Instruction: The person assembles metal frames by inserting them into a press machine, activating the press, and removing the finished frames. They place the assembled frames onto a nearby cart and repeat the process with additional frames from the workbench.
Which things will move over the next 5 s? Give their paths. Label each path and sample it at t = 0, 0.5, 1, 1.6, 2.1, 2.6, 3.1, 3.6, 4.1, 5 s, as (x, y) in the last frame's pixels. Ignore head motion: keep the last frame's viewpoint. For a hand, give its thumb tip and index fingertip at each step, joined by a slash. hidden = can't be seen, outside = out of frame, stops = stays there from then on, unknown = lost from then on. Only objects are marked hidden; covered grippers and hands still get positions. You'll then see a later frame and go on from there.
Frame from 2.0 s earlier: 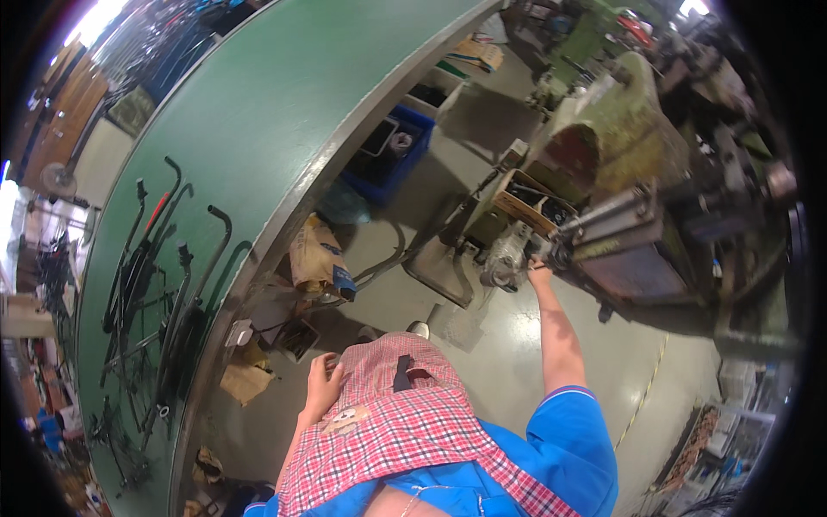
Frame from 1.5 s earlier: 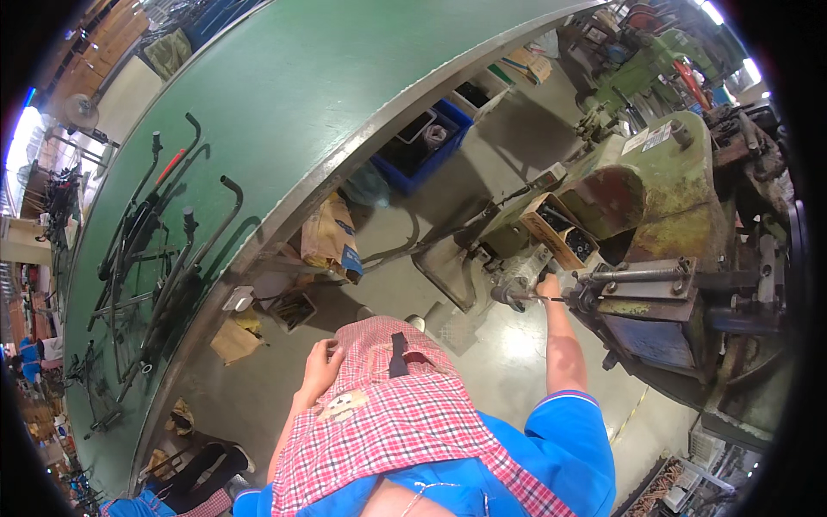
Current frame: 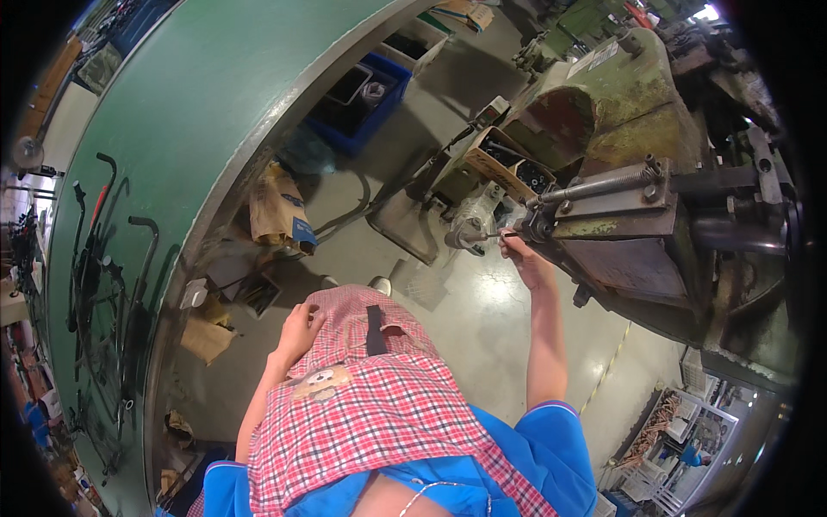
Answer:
black-handled screwdriver: hidden hidden (532, 170) (536, 180) (451, 210) (351, 255) (308, 318) (251, 350) (234, 332) hidden
left hand: (322, 318)/(315, 309) (315, 320)/(309, 315) (308, 332)/(302, 326) (315, 326)/(308, 320) (428, 196)/(431, 199) (325, 244)/(336, 249) (289, 310)/(297, 315) (246, 340)/(250, 343) (240, 329)/(238, 331) (272, 347)/(271, 347)
right hand: (507, 238)/(503, 232) (507, 230)/(505, 228) (535, 169)/(542, 160) (533, 172)/(539, 173) (484, 216)/(484, 214) (503, 238)/(504, 225) (508, 246)/(509, 230) (518, 244)/(536, 223) (535, 244)/(557, 225) (500, 244)/(525, 223)

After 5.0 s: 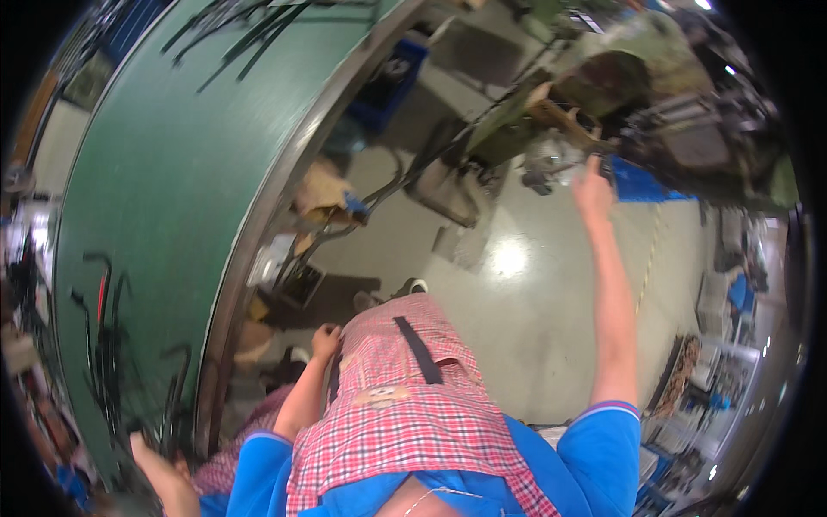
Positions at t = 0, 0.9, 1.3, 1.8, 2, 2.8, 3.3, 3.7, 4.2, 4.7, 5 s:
blue woven sack: (344, 137) (344, 137) (344, 137) (344, 137) (344, 137) (350, 113) (344, 118) (345, 120) (348, 118) (354, 110) (363, 104)
left hand: (339, 327)/(336, 329) (375, 263)/(369, 264) (374, 261)/(367, 263) (354, 219)/(349, 220) (345, 190)/(336, 188) (333, 139)/(330, 134) (320, 125)/(317, 123) (318, 137)/(315, 137) (304, 135)/(305, 135) (296, 129)/(296, 128) (295, 127)/(296, 126)
right hand: (579, 177)/(595, 157) (569, 175)/(565, 177) (490, 242)/(487, 246) (417, 243)/(416, 243) (376, 227)/(374, 229) (377, 198)/(373, 199) (381, 192)/(376, 193) (384, 187)/(379, 189) (381, 200)/(376, 201) stops

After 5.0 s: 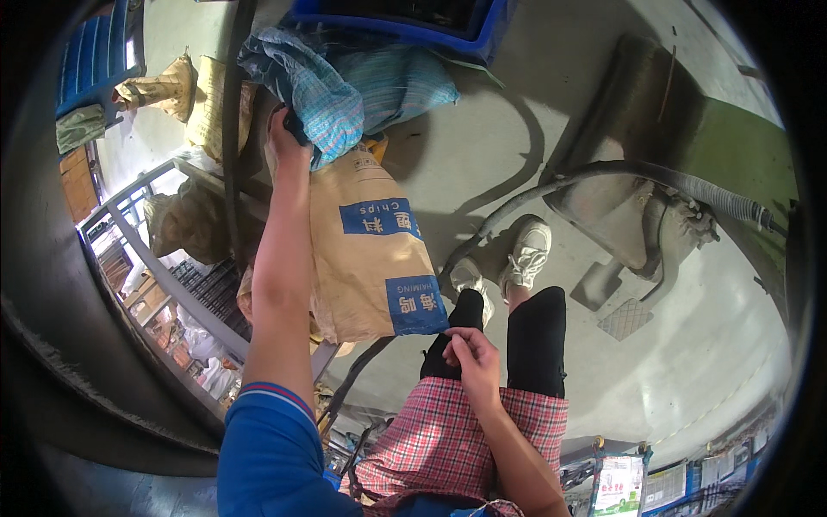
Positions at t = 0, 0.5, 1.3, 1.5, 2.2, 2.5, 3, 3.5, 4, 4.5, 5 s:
handful of small black plastic parts: (293, 127) (281, 169) hidden hidden hidden hidden hidden hidden hidden hidden hidden
black tubular folding frame: (51, 186) (51, 186) (51, 186) (51, 186) (51, 186) (51, 186) (51, 186) (51, 186) (51, 186) (90, 291) (115, 365)
X-shaped metal cross brace: (95, 410) (95, 410) (95, 410) (95, 410) (95, 410) (95, 410) (95, 410) (95, 410) (95, 410) (133, 463) (155, 501)
left hand: (283, 109)/(286, 102) (262, 156)/(267, 141) unknown
right hand: (457, 338)/(448, 335) (437, 320)/(431, 297) unknown

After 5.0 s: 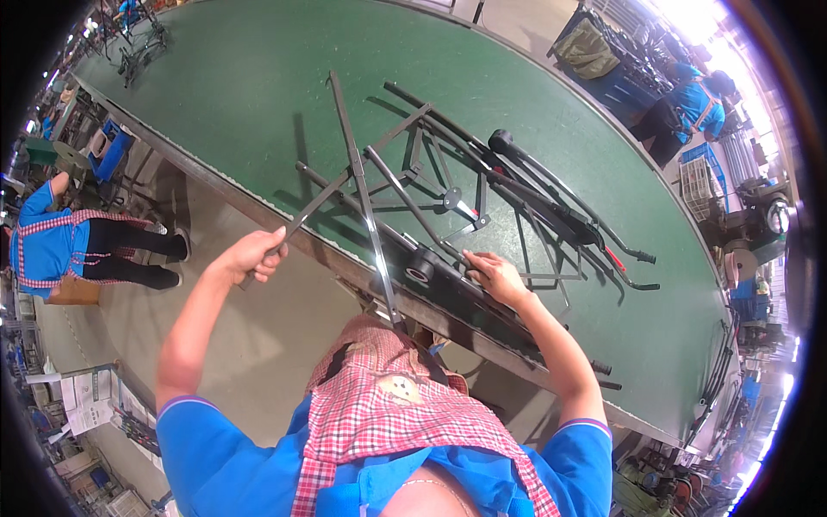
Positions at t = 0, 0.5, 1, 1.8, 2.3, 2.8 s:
X-shaped metal cross brace: (355, 168) (370, 177) (391, 193) (474, 209) (481, 197) (484, 192)
left hand: (280, 225)/(276, 255) (307, 246)/(305, 275) (369, 286)/(368, 303) (412, 276)/(410, 265) (387, 286)/(382, 287) (401, 292)/(398, 298)
right hand: (472, 274)/(468, 252) (481, 288)/(472, 273) (447, 247)/(443, 220) (438, 284)/(435, 230) (403, 282)/(397, 249) (416, 286)/(413, 251)

